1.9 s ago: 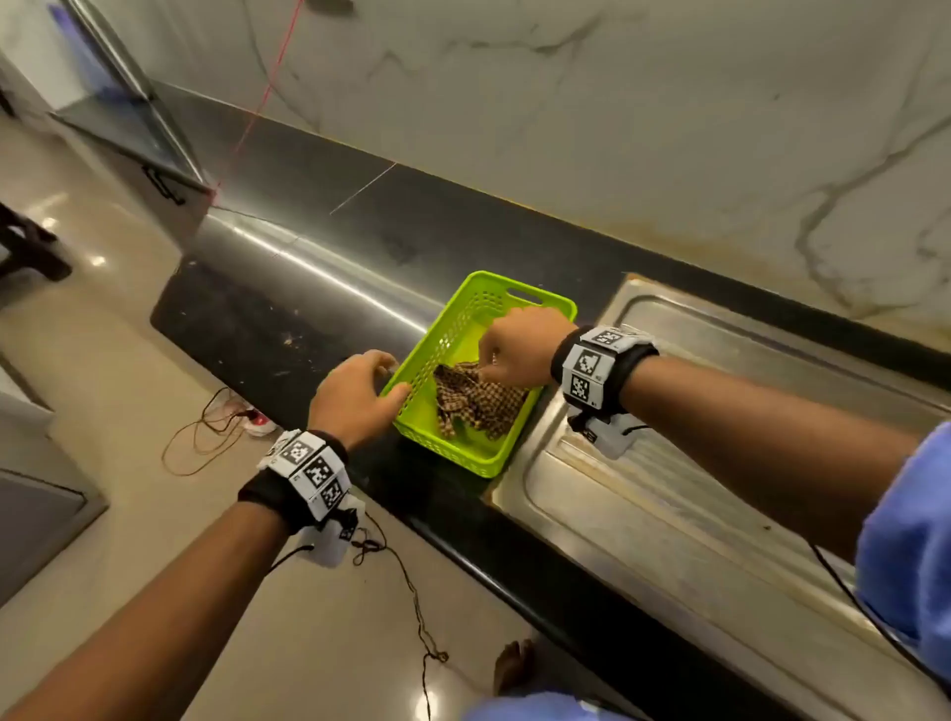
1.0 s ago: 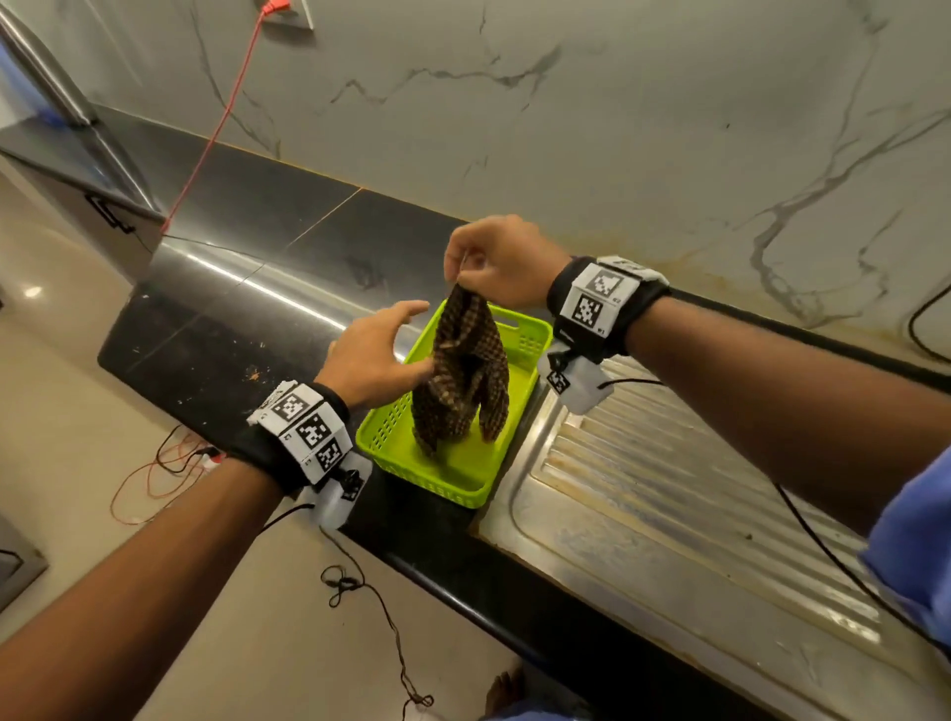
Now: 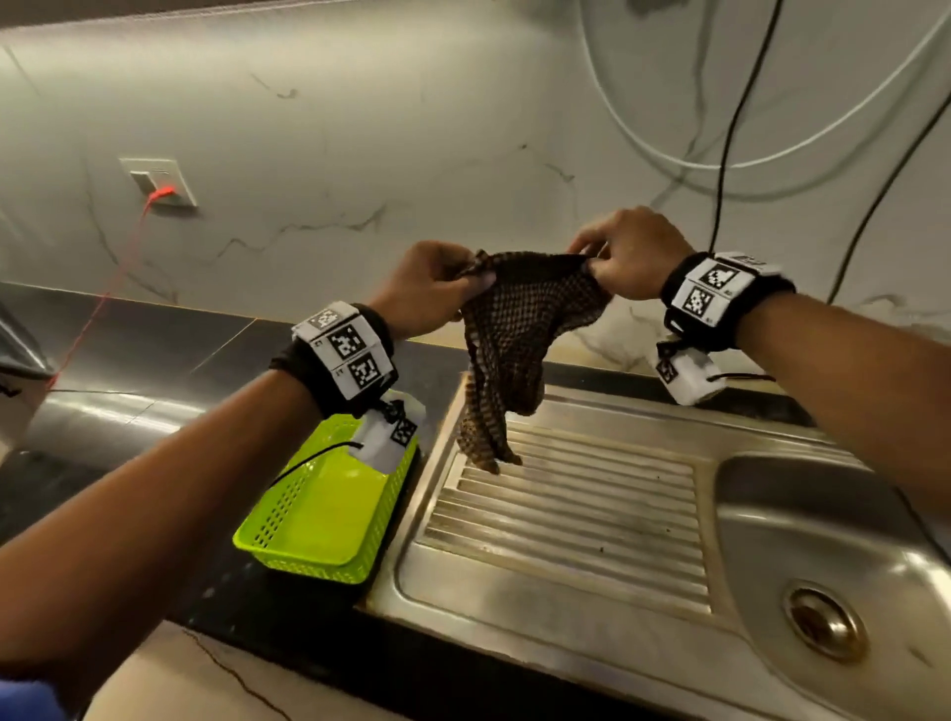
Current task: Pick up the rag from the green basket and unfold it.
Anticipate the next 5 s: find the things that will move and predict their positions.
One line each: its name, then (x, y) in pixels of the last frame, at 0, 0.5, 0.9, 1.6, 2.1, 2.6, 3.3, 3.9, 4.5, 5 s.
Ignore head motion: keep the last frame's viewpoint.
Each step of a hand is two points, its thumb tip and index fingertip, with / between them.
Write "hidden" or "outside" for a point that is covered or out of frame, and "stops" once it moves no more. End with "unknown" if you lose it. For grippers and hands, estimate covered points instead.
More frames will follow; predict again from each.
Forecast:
brown checkered rag: (517, 327) (550, 420) (546, 409) (548, 443) (495, 497) (493, 635) (497, 607) (511, 603) (524, 598) (495, 601)
left hand: (493, 283)/(482, 294) (550, 303)/(527, 310) (501, 301)/(488, 315) (460, 431)/(459, 411) (432, 513)/(416, 515) (423, 715)/outside (425, 577)/(427, 553) (466, 619)/(464, 556) (502, 605)/(515, 567) (437, 629)/(444, 574)
right hand: (591, 265)/(565, 259) (546, 367)/(549, 352) (564, 378)/(560, 376) (590, 400)/(586, 394) (593, 513)/(573, 505) (625, 714)/(613, 707) (563, 539)/(560, 520) (565, 602)/(565, 557) (564, 620)/(577, 595) (563, 604)/(579, 573)

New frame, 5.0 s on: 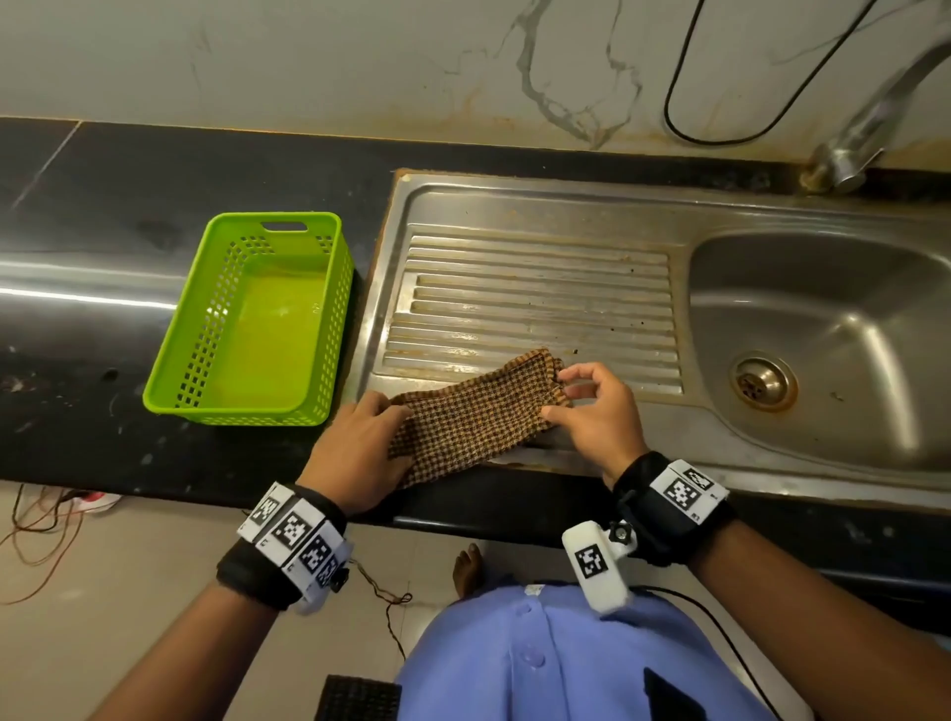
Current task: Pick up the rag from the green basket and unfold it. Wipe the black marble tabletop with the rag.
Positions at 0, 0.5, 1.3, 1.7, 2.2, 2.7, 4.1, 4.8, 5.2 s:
brown checkered rag: (473, 418) (416, 424) (418, 433) (428, 426) (431, 431) (526, 395) outside outside outside
left hand: (415, 452)/(413, 400) (398, 453)/(399, 401) (382, 448)/(385, 393) (413, 468)/(415, 449) (421, 436)/(439, 390) (519, 378)/(532, 361) outside outside outside
right hand: (544, 409)/(558, 378) (422, 408)/(403, 403) (439, 421)/(435, 393) (436, 460)/(461, 391) (459, 430)/(438, 385) (594, 375)/(578, 359) outside outside outside

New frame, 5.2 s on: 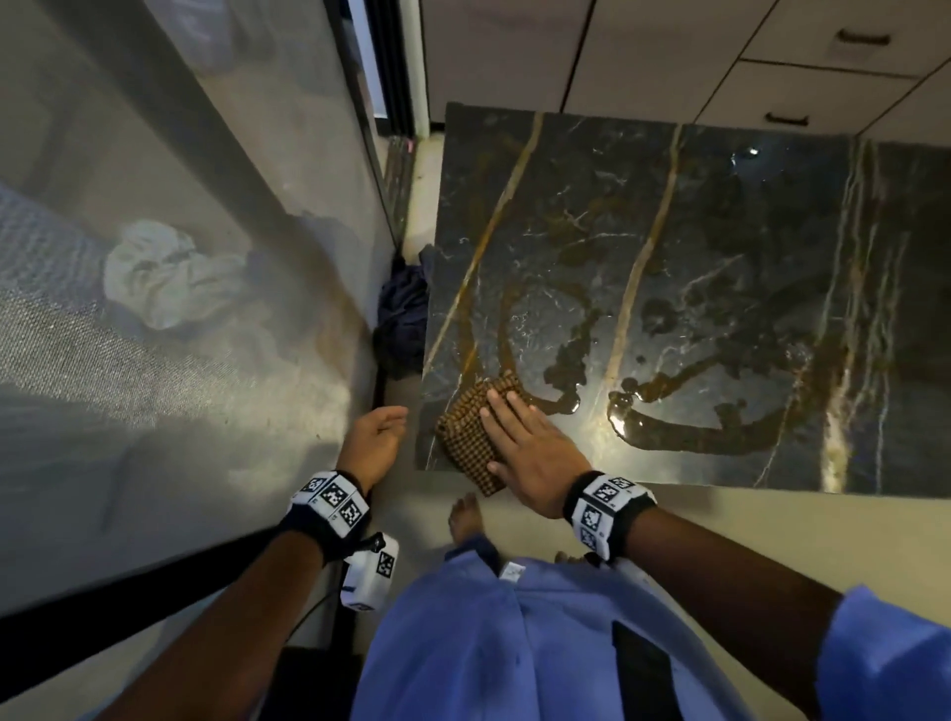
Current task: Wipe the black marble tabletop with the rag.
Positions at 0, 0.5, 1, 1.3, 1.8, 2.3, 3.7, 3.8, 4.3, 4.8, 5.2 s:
brown checkered rag: (480, 430) (494, 416) (486, 407) (519, 393) (520, 380) (502, 384) (455, 325) (472, 344) (452, 374) (463, 375) (554, 414)
left hand: (400, 427)/(407, 411) (415, 434)/(425, 408) (417, 434)/(416, 413) (414, 434)/(415, 414) (413, 436)/(424, 427) (415, 437)/(429, 423) (417, 435)/(417, 405) (430, 444)/(424, 397) (407, 440)/(421, 427) (389, 436)/(405, 424) (460, 426)/(464, 377)
right hand: (491, 462)/(486, 407) (468, 462)/(461, 414) (461, 445)/(447, 399) (493, 420)/(480, 378) (503, 407)/(488, 363) (490, 410)/(467, 373) (441, 360)/(414, 330) (463, 377)/(432, 349) (443, 422)/(412, 393) (439, 419)/(417, 379) (539, 452)/(517, 411)

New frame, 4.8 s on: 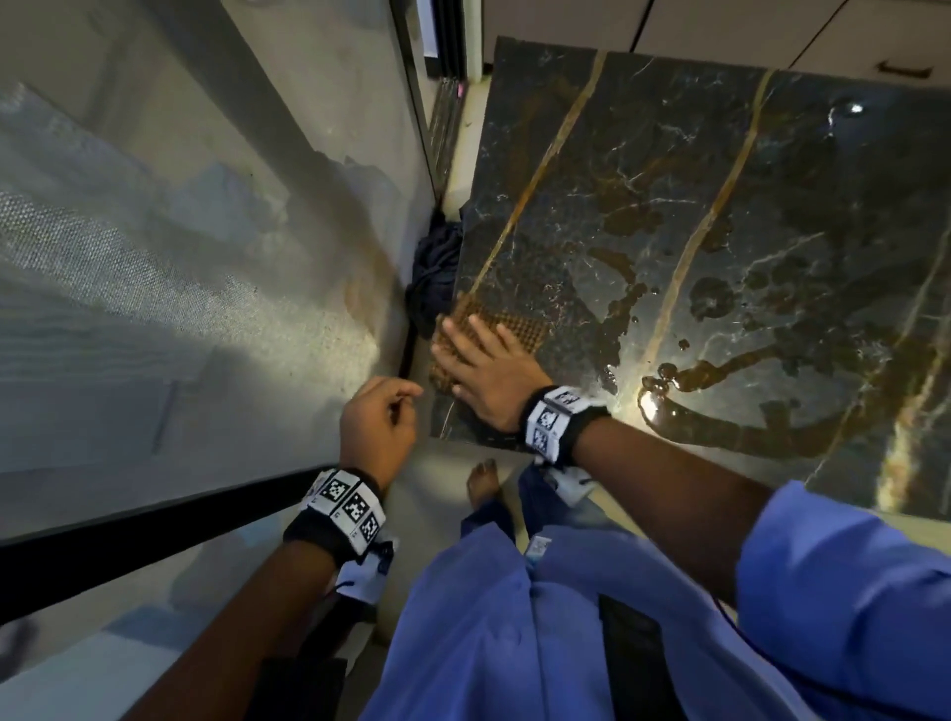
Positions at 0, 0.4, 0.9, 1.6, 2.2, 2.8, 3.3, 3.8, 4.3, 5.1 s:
brown checkered rag: (486, 345) (579, 396) (587, 392) (609, 249) (550, 211) (511, 181) (525, 154) (635, 165) (537, 135) (575, 118)
left hand: (403, 403)/(420, 392) (477, 398)/(486, 347) (487, 413)/(496, 333) (487, 419)/(501, 342) (488, 402)/(505, 333) (505, 392)/(506, 313) (532, 295)/(516, 247) (547, 274)/(526, 188) (550, 276)/(524, 186) (535, 262)/(523, 196)
right hand: (457, 389)/(438, 345) (558, 434)/(540, 389) (567, 425)/(549, 378) (582, 276)/(578, 228) (528, 244)/(511, 204) (487, 218)/(466, 183) (507, 184)/(484, 156) (612, 197)/(597, 160) (519, 169)/(495, 139) (558, 150)/(538, 117)

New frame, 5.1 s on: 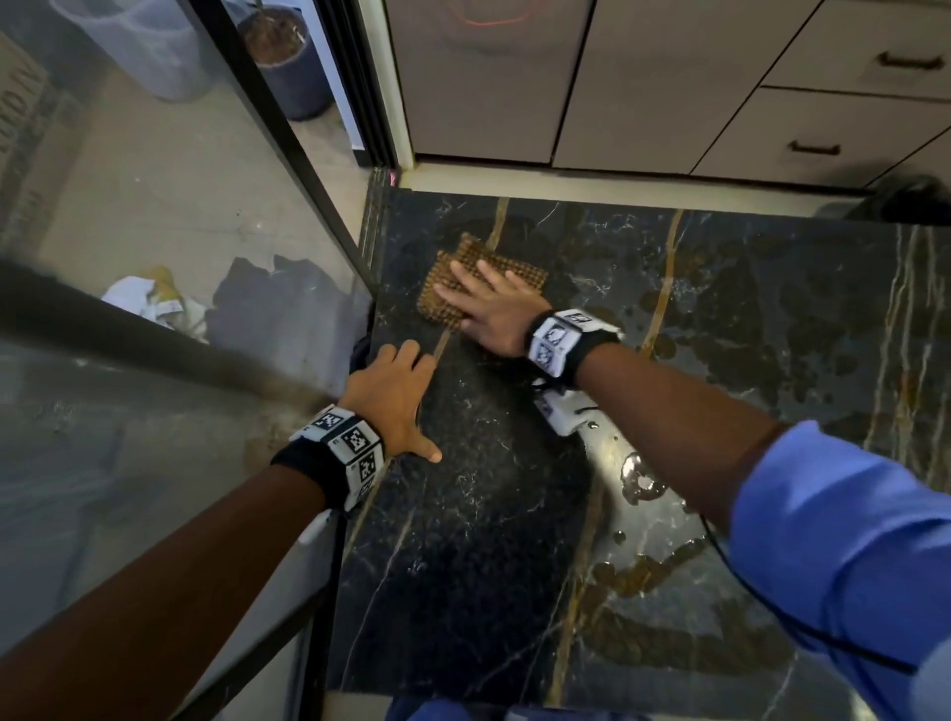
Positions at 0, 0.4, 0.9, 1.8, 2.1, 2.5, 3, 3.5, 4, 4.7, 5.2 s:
brown checkered rag: (477, 282) (433, 235) (448, 193) (523, 212) (562, 256) (587, 212) (600, 229) (599, 289) (598, 356) (630, 369) (625, 419)
left hand: (440, 462)/(425, 375) (441, 462)/(433, 355) (438, 459)/(447, 344) (440, 461)/(449, 346) (439, 462)/(449, 346) (441, 459)/(448, 345) (442, 460)/(448, 345) (440, 461)/(448, 345) (439, 461)/(448, 346) (488, 535)/(494, 454) (487, 632)/(501, 506)
right hand: (461, 319)/(437, 282) (402, 280)/(384, 239) (416, 229)/(407, 190) (489, 236)/(490, 199) (518, 273)/(531, 234) (555, 227)/(561, 194) (563, 255)/(568, 219) (566, 318)/(564, 281) (570, 393)/(567, 347) (593, 393)/(588, 352) (597, 452)/(581, 410)

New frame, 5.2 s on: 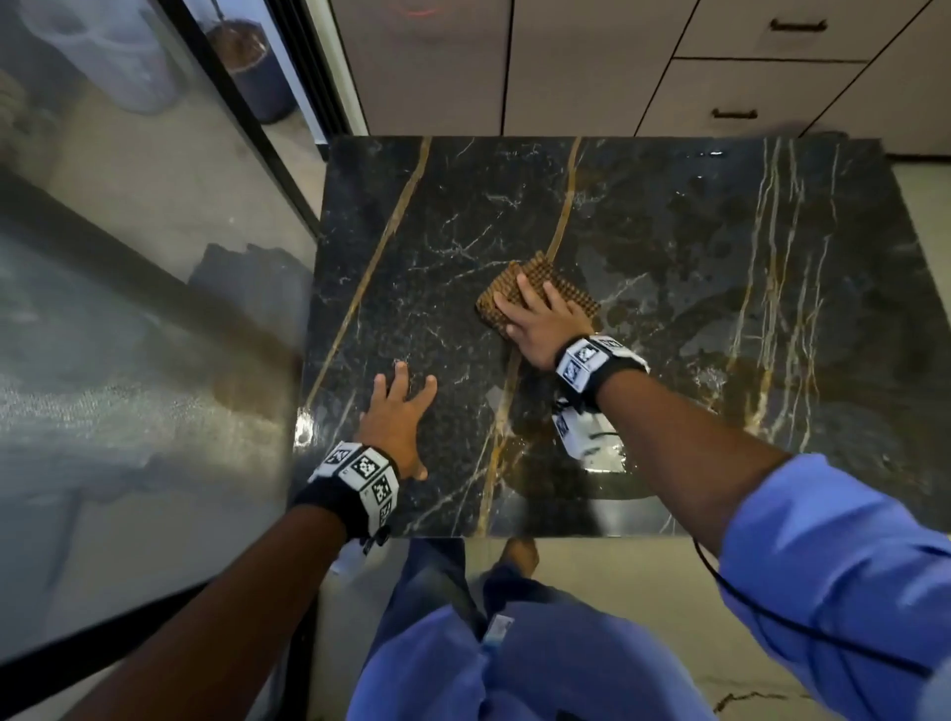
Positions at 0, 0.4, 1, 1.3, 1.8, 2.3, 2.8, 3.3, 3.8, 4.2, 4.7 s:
brown checkered rag: (532, 297) (504, 378) (495, 425) (526, 377) (542, 485) (524, 502) (572, 477) (634, 430) (646, 410) (629, 436) (626, 403)
left hand: (421, 478)/(430, 378) (421, 475)/(427, 376) (412, 530)/(401, 436) (411, 534)/(405, 440) (410, 536)/(406, 452) (411, 537)/(406, 451) (416, 536)/(407, 450) (511, 511)/(498, 413) (517, 523)/(515, 410) (522, 521)/(517, 408) (527, 511)/(515, 406)
right hand: (509, 326)/(497, 296) (491, 413)/(466, 381) (479, 468)/(453, 430) (494, 408)/(485, 367) (526, 533)/(508, 481) (497, 552)/(487, 500) (530, 516)/(535, 465) (592, 466)/(590, 422) (624, 451)/(607, 412) (623, 488)/(596, 449) (612, 448)/(589, 412)

